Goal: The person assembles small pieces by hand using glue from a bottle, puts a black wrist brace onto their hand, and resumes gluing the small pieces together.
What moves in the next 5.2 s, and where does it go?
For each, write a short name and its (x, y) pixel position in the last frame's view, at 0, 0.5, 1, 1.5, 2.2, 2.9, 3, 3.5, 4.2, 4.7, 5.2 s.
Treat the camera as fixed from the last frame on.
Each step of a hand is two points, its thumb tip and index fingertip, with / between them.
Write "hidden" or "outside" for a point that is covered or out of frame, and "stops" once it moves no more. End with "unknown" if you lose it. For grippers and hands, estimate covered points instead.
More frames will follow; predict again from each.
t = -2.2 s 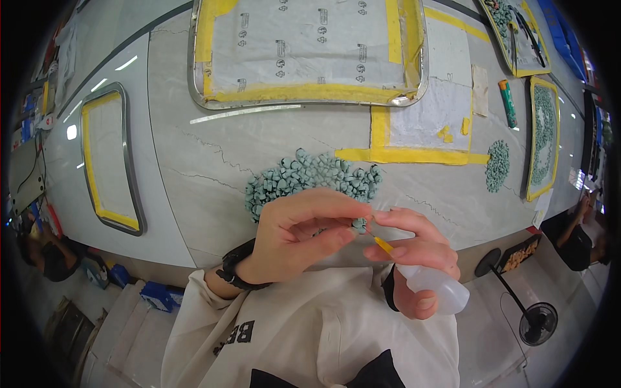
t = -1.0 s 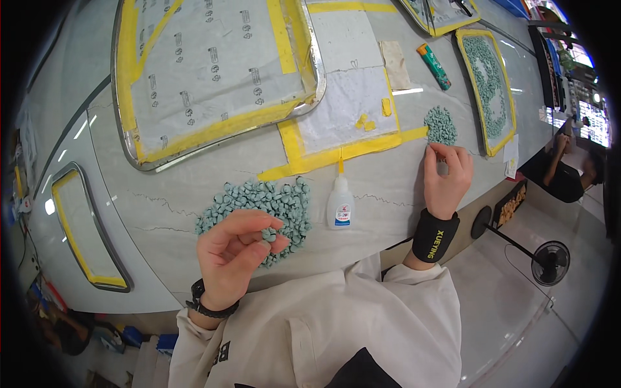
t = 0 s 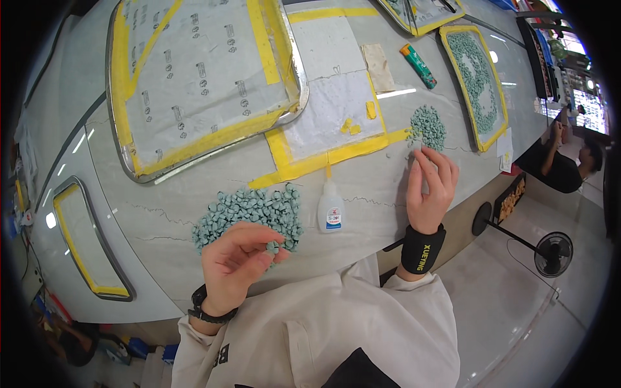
small teal flower piece: (273, 248) (268, 245) (265, 242) (265, 243) (263, 240) (265, 240) (264, 240) (263, 240) (267, 240) (261, 236) (262, 237)
left hand: (265, 257)/(275, 238) (261, 253)/(269, 233) (258, 251)/(263, 230) (258, 251)/(263, 230) (258, 250)/(261, 227) (257, 248)/(262, 227) (258, 249)/(262, 227) (257, 249)/(262, 228) (261, 247)/(264, 226) stops
right hand: (418, 164)/(419, 149) (410, 163)/(416, 141) (397, 173)/(410, 144) (393, 192)/(404, 163) (431, 176)/(433, 161) (418, 175)/(420, 157) (407, 177)/(408, 158) (399, 180)/(407, 155) (402, 172)/(421, 140) (363, 202)/(384, 160) (382, 199)/(406, 160)

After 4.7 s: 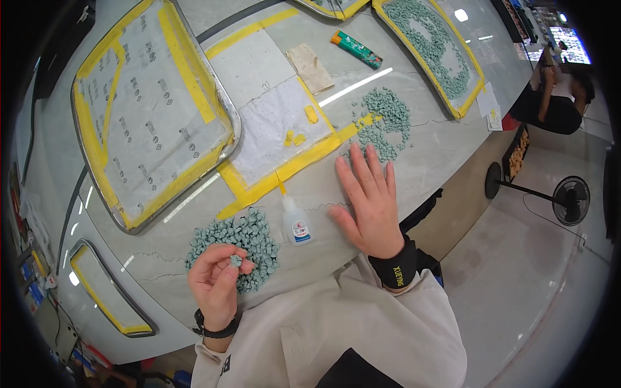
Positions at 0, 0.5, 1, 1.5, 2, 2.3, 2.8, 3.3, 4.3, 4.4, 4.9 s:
right hand: (333, 207)/(341, 160) (353, 198)/(367, 153) unknown

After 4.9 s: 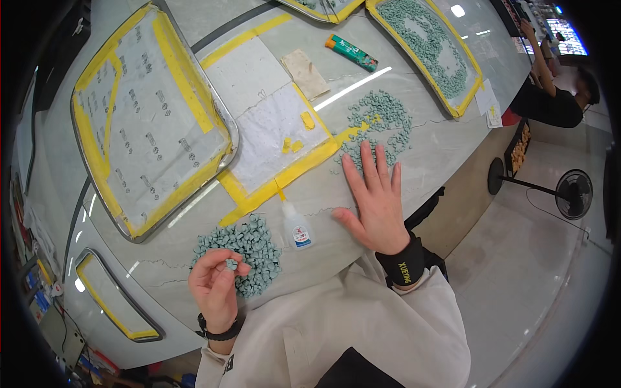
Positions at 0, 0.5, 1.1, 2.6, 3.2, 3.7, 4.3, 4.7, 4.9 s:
small teal flower piece: (231, 264) (231, 266) (228, 265) (224, 267) (228, 267) (227, 268) (234, 280) (236, 278) (255, 286)
single tiny teal petal: hidden hidden hidden hidden hidden hidden (359, 194) (355, 193) (345, 203)
left hand: (227, 273)/(226, 254) (227, 275)/(225, 254) (223, 274)/(222, 254) (221, 276)/(219, 255) (223, 275)/(222, 255) (223, 276)/(223, 256) (226, 287)/(231, 267) (228, 285)/(233, 265) (251, 291)/(257, 273)
right hand: (335, 209)/(350, 157) (334, 201)/(355, 144) (347, 148)/(372, 95) (327, 192)/(347, 130) (347, 164)/(370, 108) (342, 185)/(366, 125) (370, 199)/(370, 196) (367, 199)/(367, 193) (358, 212)/(358, 208)

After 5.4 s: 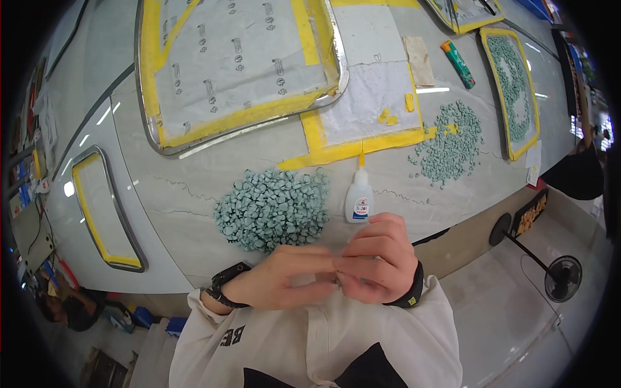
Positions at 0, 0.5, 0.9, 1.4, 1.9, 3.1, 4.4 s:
white glue bottle with yellow nozzle: (359, 198) (359, 198) (359, 198) (359, 198) (359, 198) (359, 198) (419, 263)
small teal flower piece: (324, 256) (331, 266) (318, 260) (316, 254) (318, 252) (312, 236) (234, 42)
single tiny teal petal: (380, 221) (336, 255) hidden hidden hidden hidden hidden
left hand: (328, 289)/(348, 272) (323, 275)/(346, 250) (318, 266)/(323, 251) (312, 257)/(319, 246) (312, 256)/(321, 244) (291, 238)/(304, 227) (282, 241)/(299, 230)
right hand: (345, 267)/(345, 265) (348, 256)/(350, 251) (335, 266)/(339, 257) (328, 254)/(334, 246) (339, 252)/(336, 248) (341, 243)/(335, 232) (420, 287)/(396, 244)

